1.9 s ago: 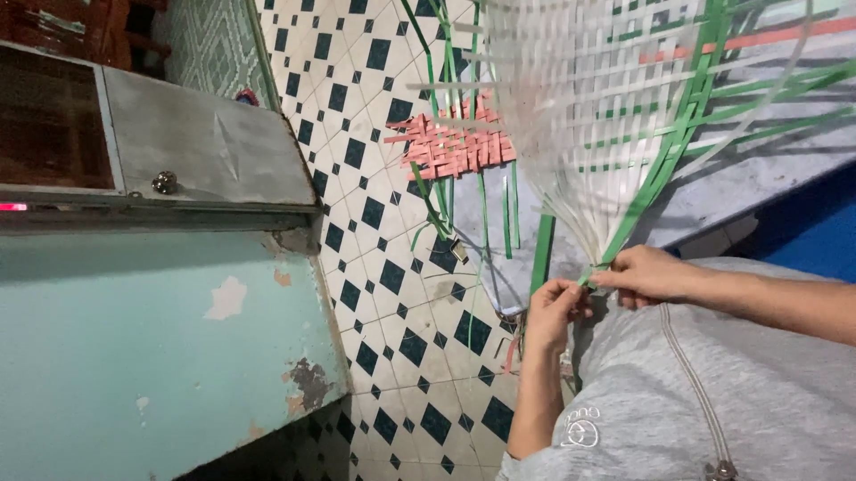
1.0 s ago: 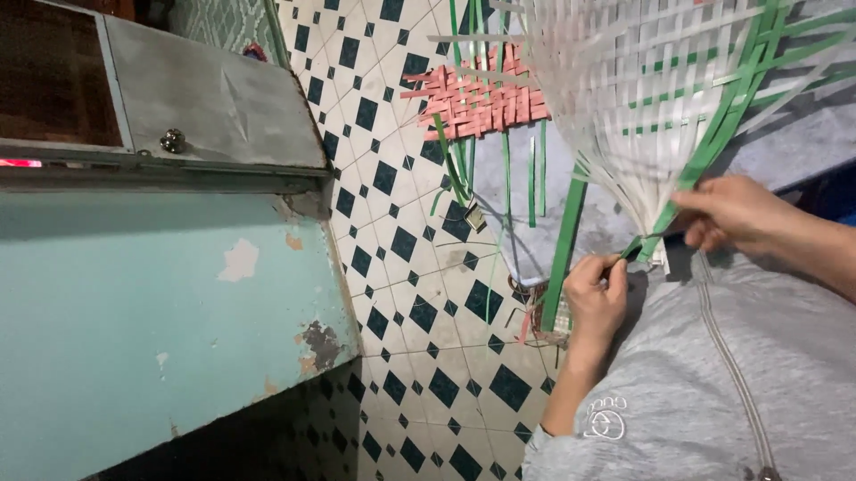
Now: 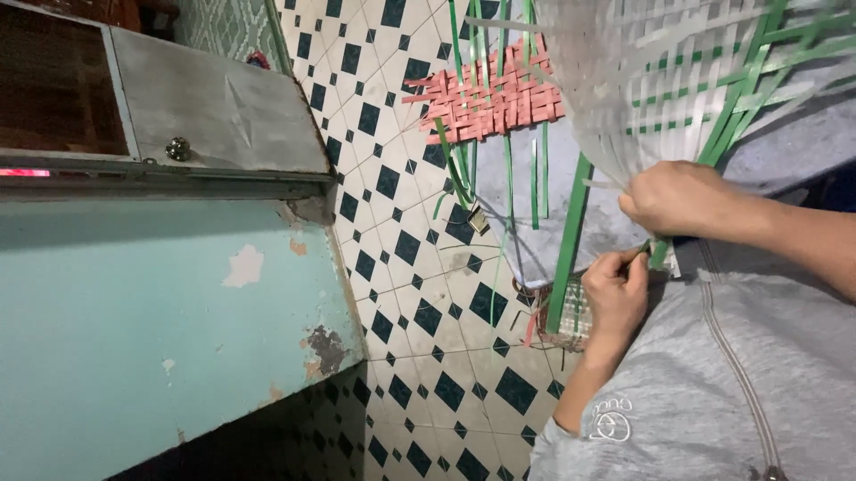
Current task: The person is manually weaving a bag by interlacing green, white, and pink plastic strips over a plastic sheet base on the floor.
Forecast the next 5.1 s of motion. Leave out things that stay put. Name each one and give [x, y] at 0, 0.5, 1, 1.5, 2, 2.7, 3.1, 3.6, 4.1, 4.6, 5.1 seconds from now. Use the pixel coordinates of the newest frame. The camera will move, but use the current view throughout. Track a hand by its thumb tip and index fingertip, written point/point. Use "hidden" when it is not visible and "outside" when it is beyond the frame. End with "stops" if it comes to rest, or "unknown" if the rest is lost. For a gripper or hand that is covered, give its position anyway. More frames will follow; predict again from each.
white and green woven plastic strip panel: [653, 94] [650, 89] [646, 86] [643, 54] [661, 44] [690, 23] [683, 28] [683, 32] [684, 33] [670, 50] [688, 36]
left hand: [637, 255]/[639, 259] [631, 254]/[637, 249] [639, 249]/[646, 256] [612, 232]/[648, 240] [564, 213]/[579, 203] [586, 239]/[574, 225] [574, 236]/[575, 231] [549, 236]/[548, 239] [543, 230]/[544, 231] [736, 156]/[729, 137] [786, 163]/[730, 103]
right hand: [637, 204]/[665, 215] [623, 206]/[653, 225] [627, 211]/[656, 226] [641, 208]/[653, 202] [828, 123]/[839, 115] [813, 195]/[808, 129] [809, 202]/[801, 132] [799, 213]/[798, 139] [791, 226]/[788, 154] [784, 243]/[782, 167] unknown

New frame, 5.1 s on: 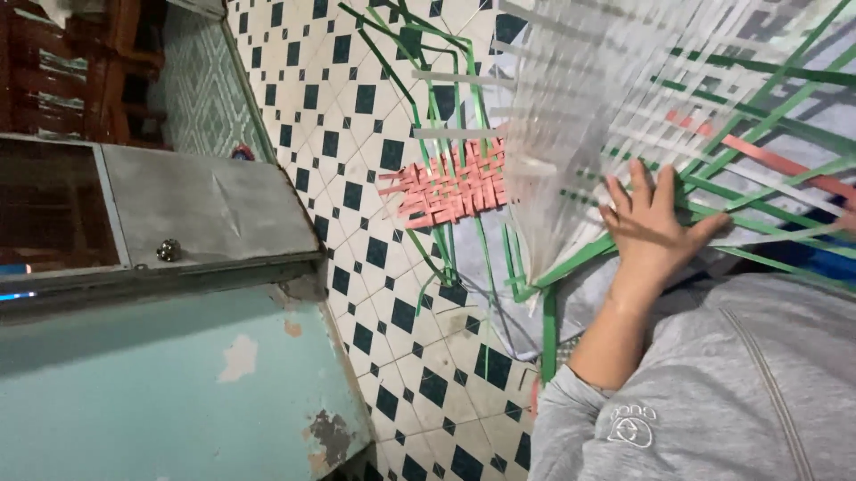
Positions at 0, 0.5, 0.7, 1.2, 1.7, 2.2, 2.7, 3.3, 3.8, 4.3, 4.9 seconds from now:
white and green woven plastic strip panel: [618, 118] [628, 118] [625, 112] [630, 117] [634, 105] [629, 106] stops
left hand: [726, 219]/[668, 167] [736, 227]/[677, 166] [738, 226]/[672, 160] [782, 197]/[748, 119] [756, 181]/[759, 138] [730, 176]/[714, 122] [725, 170]/[713, 131] [728, 167]/[685, 127] [713, 160]/[687, 131] [723, 158]/[684, 128] [712, 154]/[693, 125]

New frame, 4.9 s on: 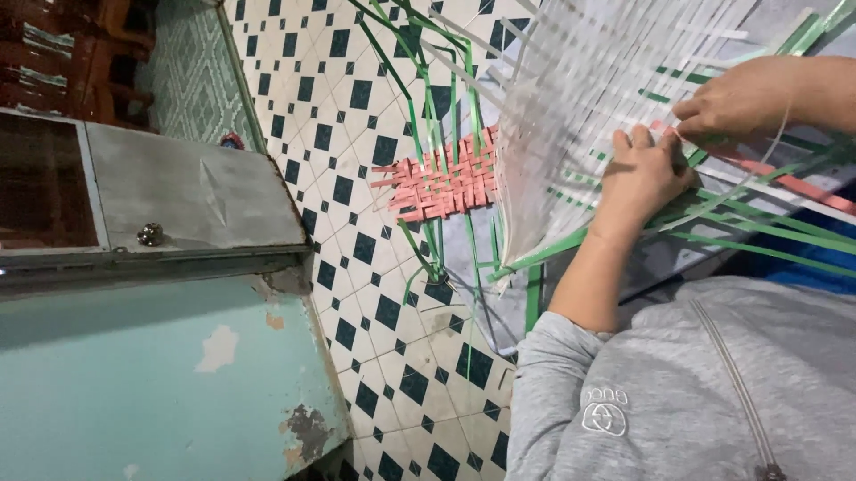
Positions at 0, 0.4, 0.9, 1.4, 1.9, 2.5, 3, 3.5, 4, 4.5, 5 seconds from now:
left hand: [685, 168]/[668, 140] [692, 172]/[670, 142] [694, 168]/[669, 137] [756, 179]/[672, 119] [732, 179]/[680, 126] [713, 185]/[657, 135] [709, 178]/[665, 150] [684, 196]/[655, 141] [682, 200]/[646, 134] [626, 180]/[630, 173] [644, 200]/[664, 192]
right hand: [728, 132]/[692, 134] [719, 139]/[703, 138] [715, 132]/[685, 133] [674, 124]/[722, 153] [769, 147]/[773, 148] [756, 145]/[750, 144] [714, 146]/[715, 136] [726, 146]/[726, 143] [728, 147]/[728, 145] [719, 152]/[718, 150] [741, 145]/[747, 153]

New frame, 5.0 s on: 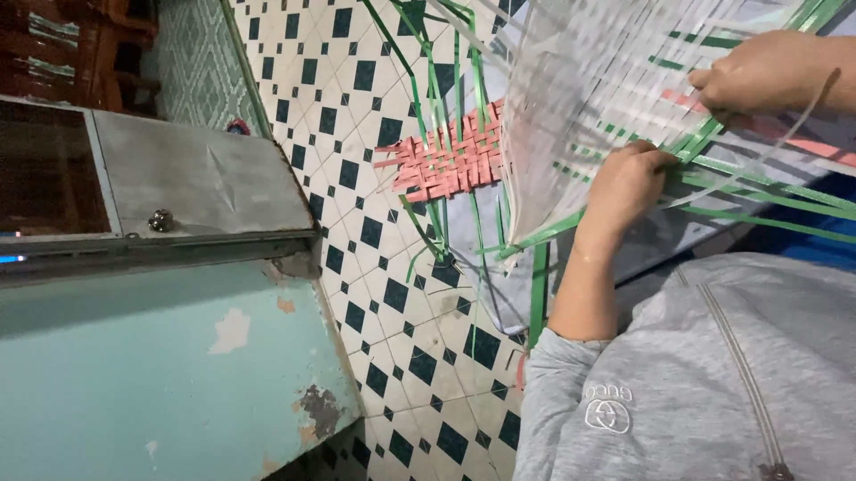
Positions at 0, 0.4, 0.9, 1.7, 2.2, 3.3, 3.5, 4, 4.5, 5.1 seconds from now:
white and green woven plastic strip panel: [618, 91] [614, 89] [626, 78] [629, 80] [633, 77] stops
left hand: [653, 171]/[674, 163] [663, 190]/[672, 166] [682, 180]/[676, 177] [680, 180]/[684, 174] [682, 180]/[686, 176] [694, 185]/[695, 181] [687, 188]/[704, 172] [734, 144]/[688, 94] [728, 144]/[691, 99] [728, 140]/[688, 98]
right hand: [758, 112]/[763, 119] [756, 106]/[746, 114] [744, 101]/[737, 103] [736, 102]/[725, 103] [744, 103]/[733, 99] [743, 103]/[733, 100] [744, 95]/[737, 102] [749, 104]/[736, 103] [752, 108]/[741, 110] [746, 94]/[699, 89]

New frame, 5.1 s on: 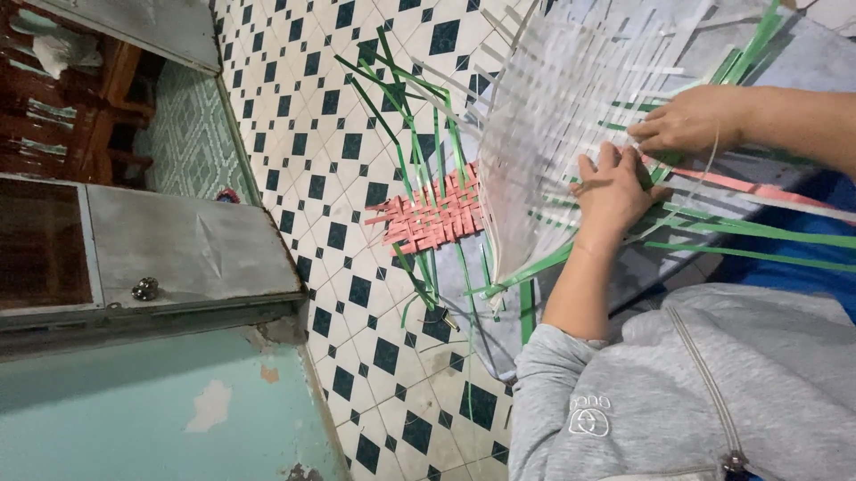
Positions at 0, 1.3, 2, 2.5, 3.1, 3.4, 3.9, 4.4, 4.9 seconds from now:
right hand: [679, 151]/[640, 148] [706, 114]/[631, 121] [687, 120]/[632, 126] [691, 122]/[631, 125] [734, 100]/[676, 90] [733, 87]/[671, 88] [722, 85]/[695, 97] [742, 90]/[661, 86] [710, 89]/[690, 99]

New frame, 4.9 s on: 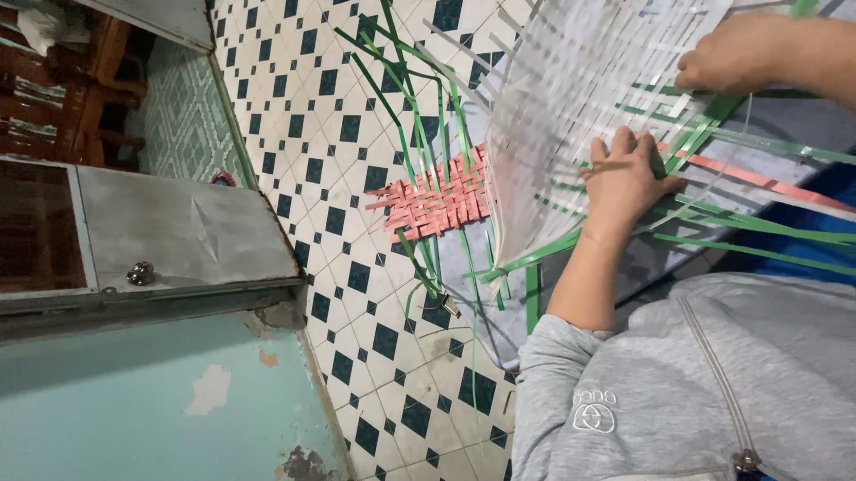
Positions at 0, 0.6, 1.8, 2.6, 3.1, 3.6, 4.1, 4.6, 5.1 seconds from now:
right hand: [720, 75]/[699, 85] [709, 90]/[686, 95] [669, 116]/[667, 107] [677, 117]/[678, 109] [661, 116]/[644, 90] [686, 111]/[681, 108] [692, 111]/[664, 111] [715, 108]/[651, 109] [704, 102]/[657, 110]

